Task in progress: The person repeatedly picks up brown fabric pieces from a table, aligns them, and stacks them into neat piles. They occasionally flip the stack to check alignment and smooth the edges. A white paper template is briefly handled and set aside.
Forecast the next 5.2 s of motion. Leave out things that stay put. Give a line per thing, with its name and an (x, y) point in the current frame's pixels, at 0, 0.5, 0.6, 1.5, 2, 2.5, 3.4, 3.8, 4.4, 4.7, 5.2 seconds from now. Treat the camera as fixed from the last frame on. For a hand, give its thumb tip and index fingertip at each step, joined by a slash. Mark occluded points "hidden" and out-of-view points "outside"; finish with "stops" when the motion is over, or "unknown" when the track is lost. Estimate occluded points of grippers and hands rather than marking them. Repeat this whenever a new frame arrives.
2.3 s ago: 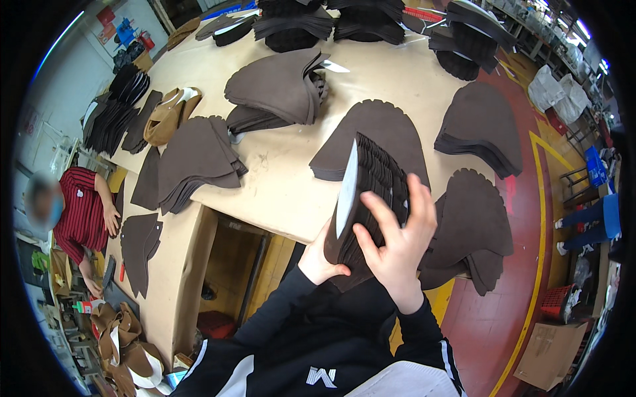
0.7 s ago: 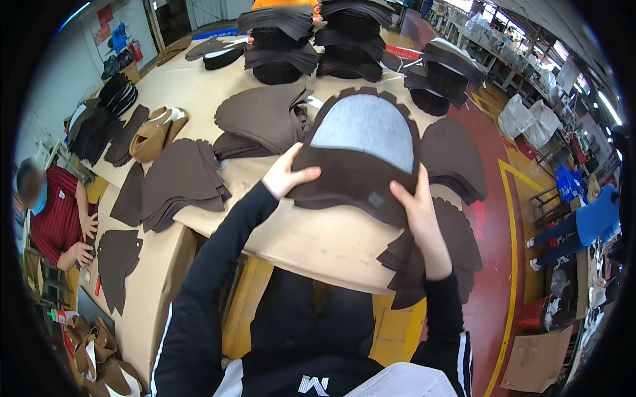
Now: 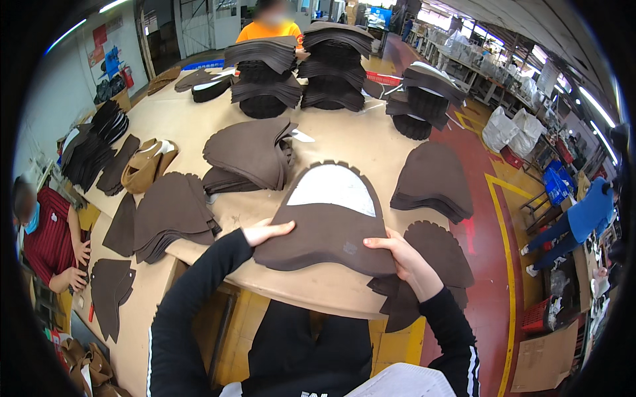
stack of brown fabric pieces with white patch: (328, 220) (301, 237) (299, 233) (306, 249) (303, 248) (313, 254) (318, 251) stops
left hand: (295, 225)/(296, 222) (262, 271)/(260, 229) (257, 267)/(256, 231) (254, 229)/(270, 239) (249, 232)/(266, 240) (248, 246)/(252, 260) (277, 305)/(260, 253) (264, 298)/(241, 245) (288, 306)/(293, 299) (381, 364)/(385, 335) (166, 229)/(140, 223)
right hand: (364, 239)/(362, 227) (323, 275)/(346, 242) (325, 272)/(345, 240) (406, 345)/(397, 359) (415, 282)/(404, 292) (403, 271)/(394, 282) (405, 279)/(397, 291) (395, 315)/(387, 327) (377, 352)/(372, 364) (376, 338)/(376, 348) (363, 351)/(355, 351)

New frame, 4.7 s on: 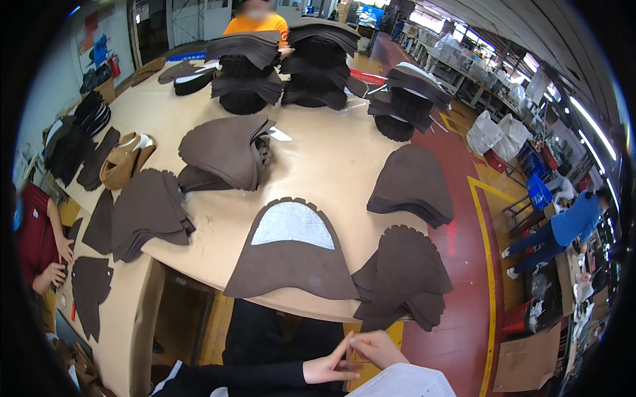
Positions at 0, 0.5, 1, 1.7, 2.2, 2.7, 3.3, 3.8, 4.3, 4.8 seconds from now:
stack of brown fabric pieces with white patch: (292, 250) (292, 250) (292, 250) (291, 249) (288, 303) (285, 315) (296, 266) stops
white tying ribbon: hidden (209, 308) (303, 287) (293, 245) (289, 298) (286, 313) (362, 265) (373, 291) (329, 262) (314, 292)
left hand: (356, 369)/(360, 339) (139, 229)/(114, 223) (242, 290)/(255, 290) (242, 246)/(248, 236) (236, 300)/(242, 298) (231, 305)/(241, 304) (219, 252)/(236, 241) (211, 240)/(232, 226) (260, 233)/(268, 218) (246, 194)/(260, 214)
right hand: (351, 342)/(351, 352) (337, 355)/(329, 355) (368, 281)/(366, 282) (350, 255)/(342, 260) (340, 304)/(329, 307) (337, 315)/(322, 314) (366, 264)/(344, 263) (365, 261)/(380, 259) (321, 249)/(329, 265) (272, 307)/(275, 304)

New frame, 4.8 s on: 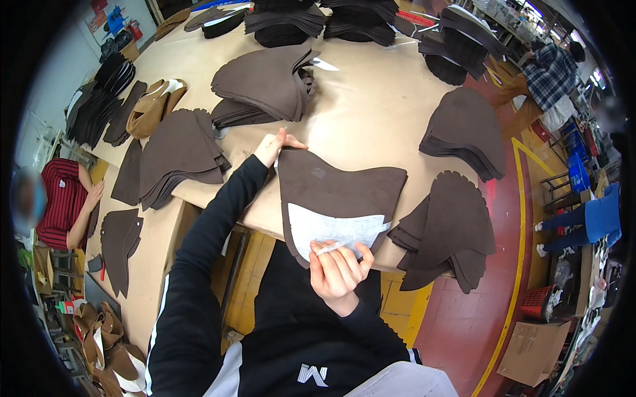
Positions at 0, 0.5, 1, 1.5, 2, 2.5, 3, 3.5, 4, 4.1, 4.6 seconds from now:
white tying ribbon: (358, 236) (373, 231) (358, 208) (342, 183) (306, 183) (298, 187) (305, 174) (317, 189) (307, 192) (306, 192) (313, 196)
left hand: (288, 127)/(303, 149) (290, 128)/(289, 131) (327, 181)/(333, 176) (306, 161)/(310, 163) (292, 180)/(294, 172) (289, 189)/(292, 193) (288, 180)/(291, 193) (289, 178)/(295, 191) (285, 182)/(293, 186) (283, 180)/(289, 182) (283, 168)/(285, 169)
right hand: (312, 251)/(316, 248) (349, 255)/(352, 258) (307, 169)/(314, 167) (282, 194)/(290, 193) (304, 146)/(299, 151) (303, 194)/(301, 178) (294, 193)/(306, 192) (311, 219)/(316, 219) (283, 207)/(279, 218) (290, 206)/(284, 221) (286, 252)/(295, 261)

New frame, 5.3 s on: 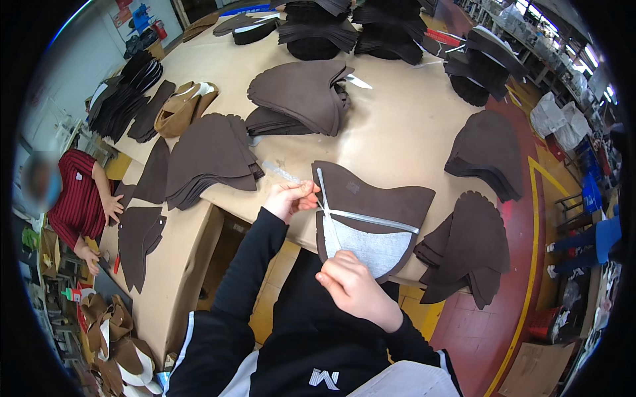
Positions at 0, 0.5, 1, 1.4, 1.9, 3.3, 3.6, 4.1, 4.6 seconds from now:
stack of brown fabric pieces with white patch: (370, 220) (370, 220) (370, 220) (370, 220) (370, 220) (370, 220) (370, 220) (362, 222) (371, 238)
white tying ribbon: (343, 213) (334, 210) (315, 192) (314, 199) (321, 191) (318, 206) (320, 207) (345, 212) (345, 238)
left hand: (310, 181)/(316, 187) (318, 189)/(332, 197) (319, 199)/(329, 201) (314, 206)/(320, 203) (311, 205)/(313, 200) (302, 200)/(308, 198) (308, 184)/(311, 183) (302, 185)/(310, 176) (292, 213)/(306, 186)
right hand: (318, 275)/(328, 280) (319, 125)/(314, 140) (328, 204)/(325, 203) (323, 204)/(323, 202) (323, 208)/(321, 206) (325, 219)/(332, 217) (328, 226)/(334, 224) (405, 216)/(421, 205) (410, 230)/(418, 209)

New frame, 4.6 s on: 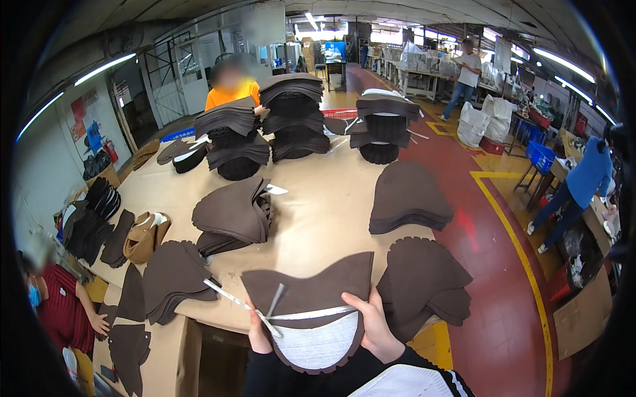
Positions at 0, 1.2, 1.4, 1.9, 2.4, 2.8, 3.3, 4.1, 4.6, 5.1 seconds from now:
stack of brown fabric pieces with white patch: (310, 310) (366, 259) (419, 221) (406, 39) (384, 94) stops
white tying ribbon: (290, 317) (343, 305) (396, 266) (393, 34) (371, 82) stops
stack of plain brown fabric pieces: (233, 208) (233, 208) (233, 208) (233, 208) (233, 208) (233, 208) (233, 208) (234, 209) (236, 220) (267, 263)
small white paper tag: (277, 190) (277, 190) (277, 190) (277, 190) (277, 190) (277, 190) (277, 190) (277, 190) (286, 203) (324, 256)
left hand: (246, 309)/(255, 287) (285, 324)/(307, 276) (299, 232)/(307, 201) (349, 223)/(352, 222) (350, 226)/(356, 225) (349, 220)/(354, 218) (266, 235)/(256, 229) (241, 214)/(247, 222) (241, 232)/(243, 234) (260, 285)/(266, 282)
right hand: (344, 293)/(351, 275) (389, 311)/(375, 287) (441, 276)/(421, 252) (433, 63)/(426, 66) (407, 87)/(413, 104) (389, 183)/(382, 190) (346, 333)/(340, 326) (343, 325)/(337, 318) (345, 324)/(340, 318) (344, 321)/(342, 311)

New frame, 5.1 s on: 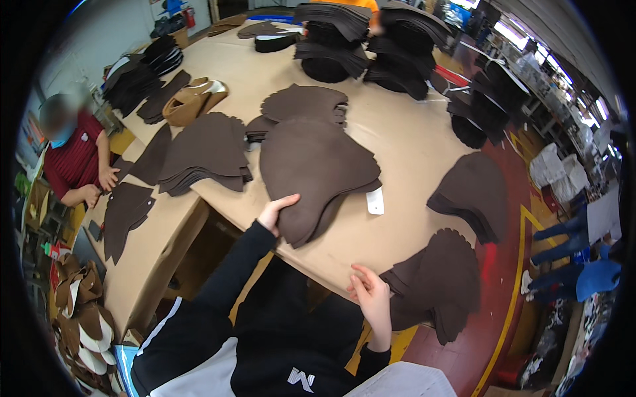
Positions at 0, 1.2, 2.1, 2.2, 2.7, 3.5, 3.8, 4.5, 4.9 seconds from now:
stack of plain brown fabric pieces: (313, 177) (317, 206) (342, 211) (337, 212) (326, 238) (351, 237) (351, 239) (348, 232) (347, 238)
small white paper tag: (375, 200) (391, 193) stops
left hand: (294, 196)/(300, 194) (254, 210)/(278, 207) (277, 238)/(290, 190) (276, 237)/(286, 191) (280, 239)/(285, 185) (316, 242)/(313, 218) (323, 234)/(318, 216) (303, 258)/(297, 229) (303, 257)/(299, 229)
right hand: (354, 275)/(357, 263) (391, 237)/(390, 218) (348, 258)/(402, 222) (348, 259)/(408, 221) (339, 266)/(380, 238) (378, 272)/(403, 250) (384, 266)/(401, 249) (320, 296)/(324, 248) (385, 260)/(409, 237)

